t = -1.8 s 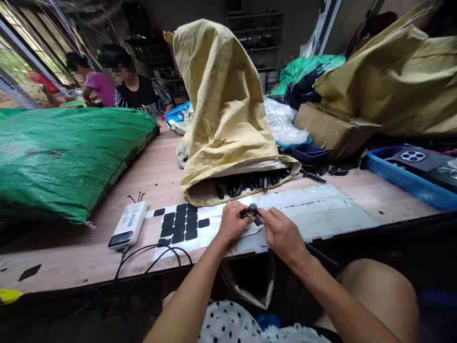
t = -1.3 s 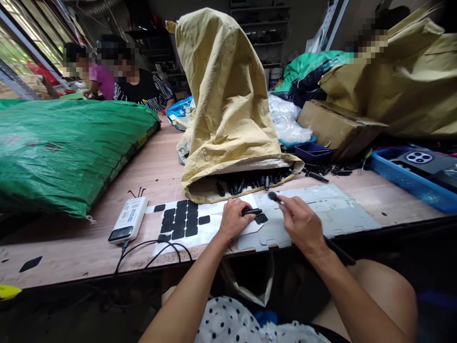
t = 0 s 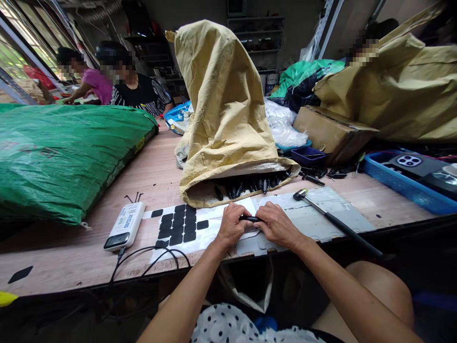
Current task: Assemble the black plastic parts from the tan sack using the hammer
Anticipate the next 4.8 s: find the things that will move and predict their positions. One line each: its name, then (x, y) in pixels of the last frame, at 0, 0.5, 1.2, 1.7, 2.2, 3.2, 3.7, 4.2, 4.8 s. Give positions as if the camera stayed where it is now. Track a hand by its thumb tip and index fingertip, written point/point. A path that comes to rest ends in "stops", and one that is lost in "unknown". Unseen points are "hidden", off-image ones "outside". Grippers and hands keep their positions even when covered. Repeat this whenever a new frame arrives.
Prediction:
small black-handled hammer: (335, 221) (335, 221) (335, 221) (338, 223) (336, 222) (336, 222) (336, 222) (294, 238) (298, 240)
black plastic part: (250, 218) (251, 217) (250, 216) (251, 217) (271, 288) hidden hidden hidden hidden
left hand: (249, 221)/(250, 218) (251, 220)/(251, 215) (250, 218)/(252, 215) (251, 219)/(252, 216) (266, 293)/(271, 288) (225, 202)/(228, 197) (254, 220)/(253, 215) stops
right hand: (256, 222)/(258, 224) (256, 220)/(258, 220) (255, 215)/(257, 220) (299, 196)/(305, 189) (304, 199)/(308, 192) (303, 199)/(308, 192) (310, 202)/(313, 196) (275, 219)/(267, 213) (278, 221)/(269, 213)

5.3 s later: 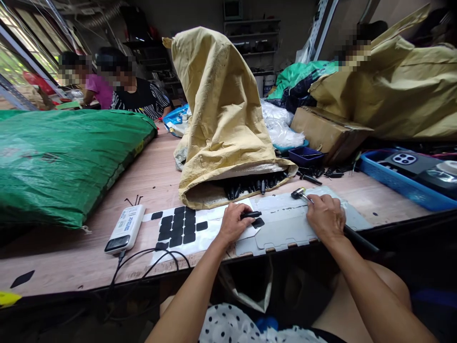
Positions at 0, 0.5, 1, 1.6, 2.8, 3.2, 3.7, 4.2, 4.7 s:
left hand: (251, 219)/(251, 214) (252, 218)/(254, 213) (248, 217)/(253, 217) (253, 215)/(251, 224) (253, 214)/(252, 222) (253, 213)/(250, 223) stops
right hand: (310, 201)/(309, 197) (257, 215)/(260, 218) (254, 217)/(257, 222) (256, 222)/(259, 221) stops

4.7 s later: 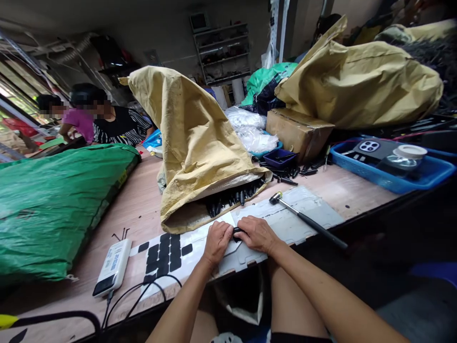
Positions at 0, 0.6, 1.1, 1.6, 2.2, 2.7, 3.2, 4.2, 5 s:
small black-handled hammer: (306, 220) (306, 220) (306, 220) (306, 220) (306, 220) (306, 220) (306, 220) (306, 222) (252, 262)
left hand: (232, 227)/(230, 238) (234, 231)/(235, 233) (235, 234)/(235, 234) (234, 232)/(235, 230) (252, 298)/(253, 296) (242, 302)/(243, 292) (204, 210)/(207, 206) (228, 239)/(228, 233) (229, 240)/(227, 241)
right hand: (236, 235)/(240, 232) (238, 235)/(241, 232) (238, 236)/(242, 233) (249, 240)/(238, 229) (252, 235)/(241, 228) (252, 235)/(241, 229) (252, 235)/(241, 228) (285, 208)/(289, 202) (239, 245)/(229, 235)

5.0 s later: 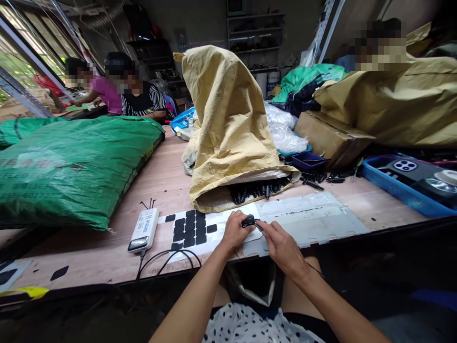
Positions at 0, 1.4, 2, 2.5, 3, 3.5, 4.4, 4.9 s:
small black-handled hammer: (284, 248) (335, 223) stops
right hand: (268, 232)/(258, 221) (259, 222)/(254, 220) (256, 227)/(254, 223) (255, 227)/(256, 230) stops

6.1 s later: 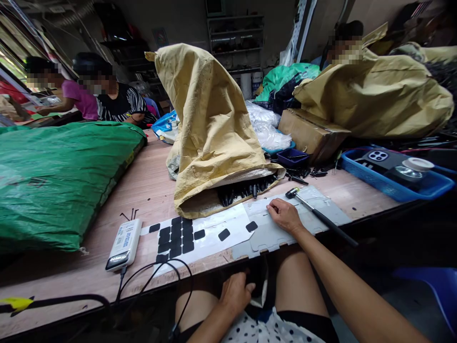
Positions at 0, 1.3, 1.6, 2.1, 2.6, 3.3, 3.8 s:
small black-handled hammer: (320, 216) (319, 218) (300, 228) (274, 249) (300, 226) (320, 214) (320, 214)
left hand: (253, 288)/(252, 280) (244, 227)/(243, 223) (244, 228)/(243, 223) (244, 228)/(243, 225) (244, 226)/(243, 223) (243, 224)/(244, 224) (241, 224)/(243, 228)
right hand: (269, 206)/(271, 211) (305, 204)/(308, 204) (283, 214)/(280, 209) (261, 233)/(249, 220) (284, 212)/(280, 203) (249, 229)/(246, 221) (246, 226)/(250, 230)

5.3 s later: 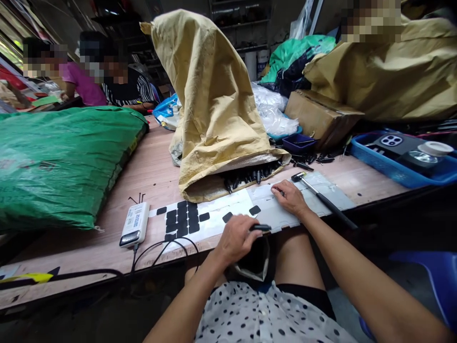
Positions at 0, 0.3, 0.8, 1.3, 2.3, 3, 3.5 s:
small black-handled hammer: (323, 199) (323, 199) (323, 199) (323, 199) (307, 206) (282, 226) (329, 203)
left hand: (261, 234)/(260, 230) (250, 260)/(249, 253) (256, 254)/(257, 251) (227, 186)/(224, 190) (249, 210)/(247, 207) (249, 211)/(247, 207) (246, 206)/(248, 207)
right hand: (274, 190)/(272, 191) (274, 190)/(272, 190) (273, 191)/(272, 191) (274, 190)/(273, 191) (292, 192)/(287, 189) (269, 214)/(258, 201) (313, 189)/(310, 184)

